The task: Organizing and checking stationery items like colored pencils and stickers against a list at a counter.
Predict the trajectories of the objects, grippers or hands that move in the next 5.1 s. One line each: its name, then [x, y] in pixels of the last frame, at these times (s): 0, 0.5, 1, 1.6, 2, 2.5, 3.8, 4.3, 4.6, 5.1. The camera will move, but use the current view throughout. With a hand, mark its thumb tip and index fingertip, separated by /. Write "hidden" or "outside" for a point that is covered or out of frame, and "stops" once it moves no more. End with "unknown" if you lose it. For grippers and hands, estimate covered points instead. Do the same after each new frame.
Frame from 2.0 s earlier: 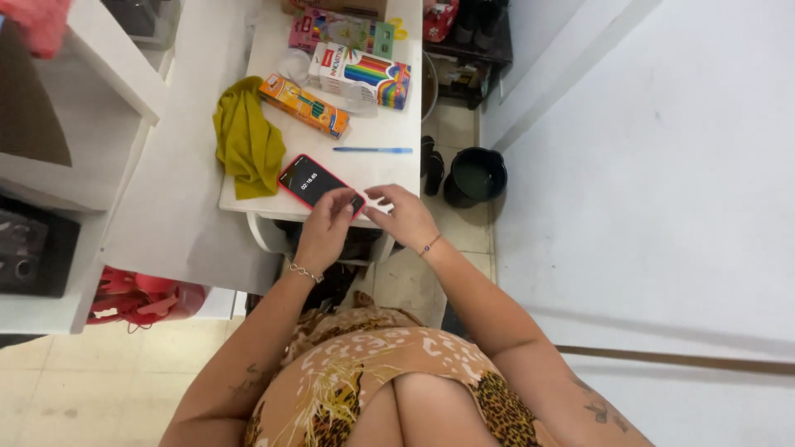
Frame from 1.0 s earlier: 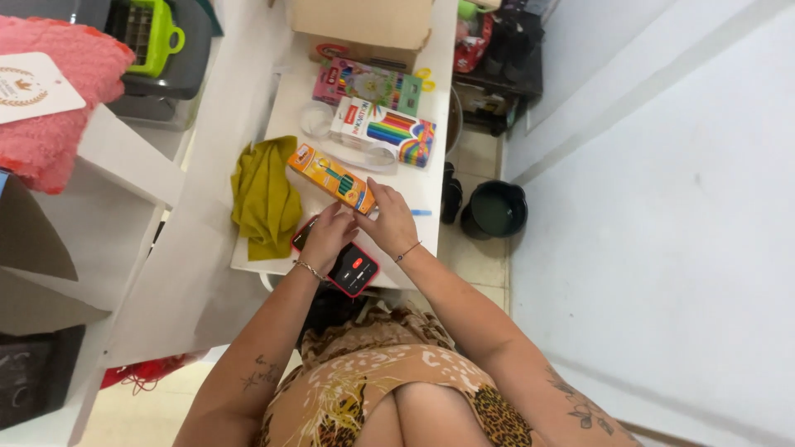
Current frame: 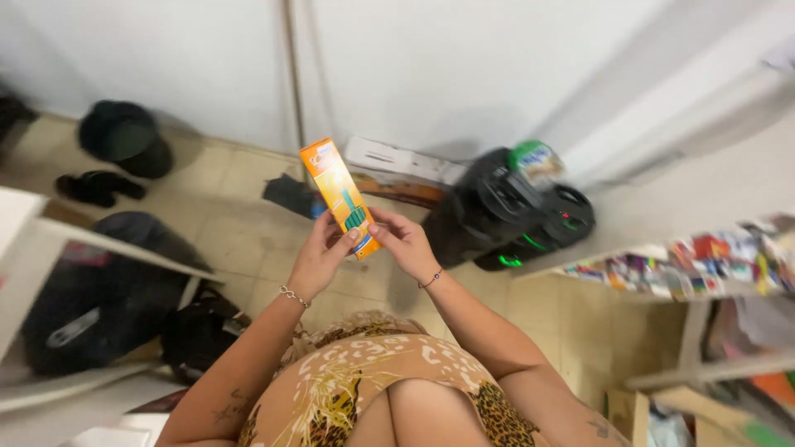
orange pencil box: [339, 197] [687, 332] outside outside outside outside hidden hidden hidden hidden
left hand: [359, 230]/[339, 209] [642, 358]/[615, 323] [767, 359]/[735, 332] outside/[794, 329] outside/[784, 325] [752, 306]/[722, 286] [670, 194]/[667, 185] [667, 195]/[664, 184] [670, 208]/[668, 196] [698, 285]/[708, 266]
right hand: [367, 228]/[369, 209] [631, 361]/[638, 339] [749, 364]/[746, 349] outside outside/[792, 325] [739, 302]/[725, 280] [694, 206]/[693, 193] [687, 196]/[688, 186] [686, 201]/[687, 194] [713, 278]/[709, 267]

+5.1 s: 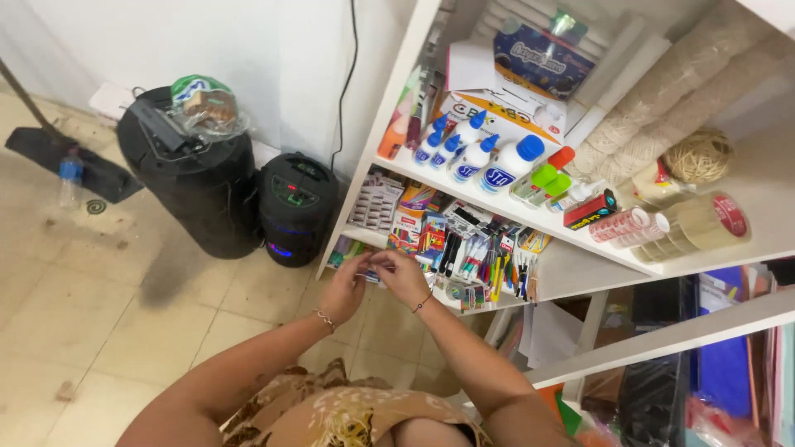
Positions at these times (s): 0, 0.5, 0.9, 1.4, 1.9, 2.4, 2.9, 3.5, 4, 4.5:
left hand: [361, 277]/[370, 254] [175, 311]/[170, 279] outside outside outside outside outside outside outside outside
right hand: [375, 269]/[371, 256] [201, 310]/[200, 290] outside outside outside outside outside outside outside outside

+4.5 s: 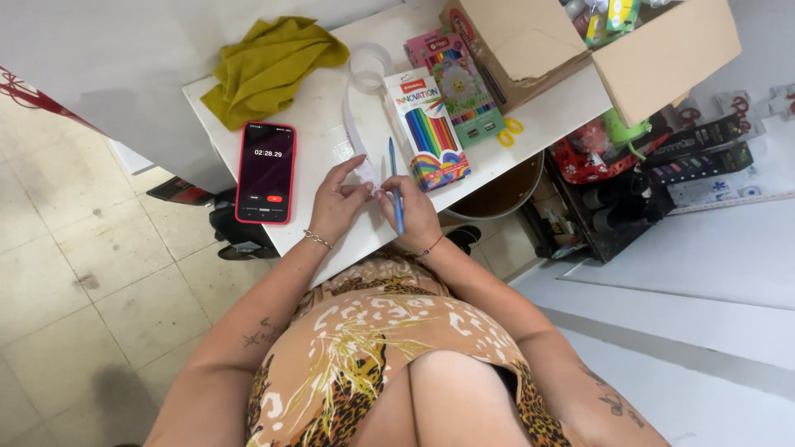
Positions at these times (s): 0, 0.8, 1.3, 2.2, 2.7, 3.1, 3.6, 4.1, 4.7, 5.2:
blue ballpoint pen: [395, 186] [397, 183] [411, 194] [402, 196] [409, 203] [427, 201] stops
curled strip of white price labels: [355, 114] [361, 118] [363, 121] [357, 118] [332, 125] [340, 130] stops
left hand: [368, 185]/[364, 156] [355, 179]/[358, 171] [365, 191]/[376, 178] [369, 192]/[358, 179] [380, 216]/[377, 186] [373, 207]/[378, 187] stops

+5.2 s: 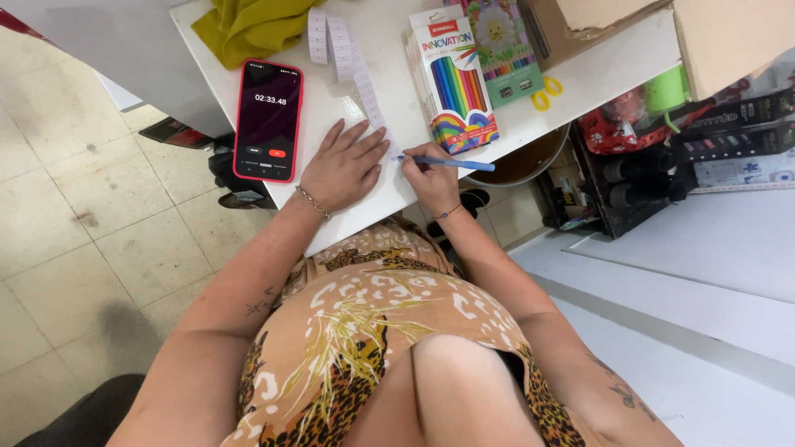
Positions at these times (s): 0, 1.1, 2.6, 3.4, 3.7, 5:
blue ballpoint pen: [446, 163] [440, 155] [442, 156] [465, 148] [487, 143] [479, 170]
right hand: [407, 156]/[406, 153] [398, 150]/[401, 147] [404, 149]/[403, 145] [440, 137]/[472, 107] [448, 141]/[514, 92] [458, 136]/[442, 112]

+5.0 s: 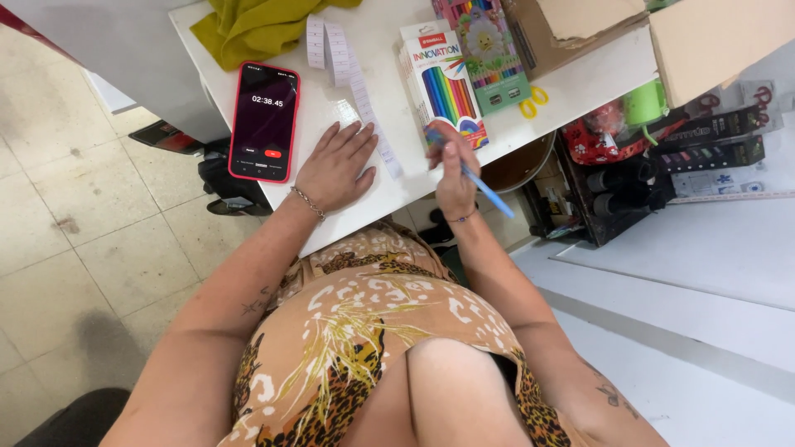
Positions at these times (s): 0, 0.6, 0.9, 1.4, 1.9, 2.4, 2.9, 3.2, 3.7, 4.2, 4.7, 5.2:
blue ballpoint pen: [471, 174] [429, 151] [428, 153] [428, 153] [431, 152] [433, 151] [424, 146] [424, 147] [423, 147] [426, 147] [432, 141] [421, 137]
left hand: [375, 169]/[377, 138] [376, 170]/[379, 139] [376, 169]/[379, 138] [377, 168]/[379, 137] [376, 169]/[380, 138] [375, 168]/[377, 136] [373, 170]/[370, 121] stops
right hand: [450, 141]/[435, 117] [392, 147]/[394, 144] [392, 148]/[393, 146] [394, 146]/[394, 144] [396, 147]/[396, 143] [399, 144]/[398, 140] [386, 140]/[388, 136] [386, 141]/[387, 137] [388, 139]/[388, 137] [391, 138]/[392, 136] [397, 136]/[396, 133] [384, 133]/[385, 130]

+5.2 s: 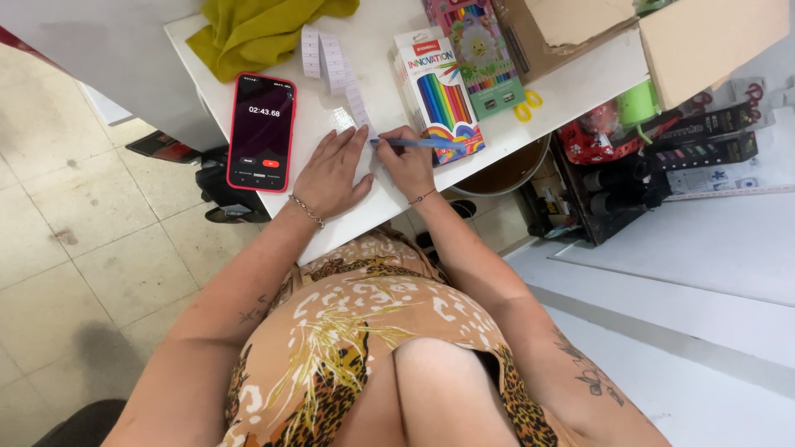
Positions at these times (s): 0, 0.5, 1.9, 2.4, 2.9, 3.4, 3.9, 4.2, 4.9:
blue ballpoint pen: [417, 143] [417, 144] [419, 142] [420, 142] [432, 103] [415, 126] stops
curled strip of white price labels: [349, 83] [348, 82] [348, 81] [348, 81] [349, 82] [356, 88] [378, 74] [378, 72] [368, 83]
left hand: [371, 177]/[365, 127] [371, 176]/[365, 126] [370, 176]/[364, 127] [371, 176]/[365, 127] [371, 175]/[366, 126] [361, 153]/[352, 120] [389, 162]/[357, 111] [385, 170]/[375, 134] [378, 159]/[385, 153]
right hand: [381, 139]/[382, 137] [381, 141]/[381, 138] [385, 138]/[386, 137] [388, 136]/[387, 135] [396, 129]/[397, 141] [390, 181]/[396, 162] [397, 165]/[411, 158] [393, 166]/[395, 155] [408, 156]/[410, 151]

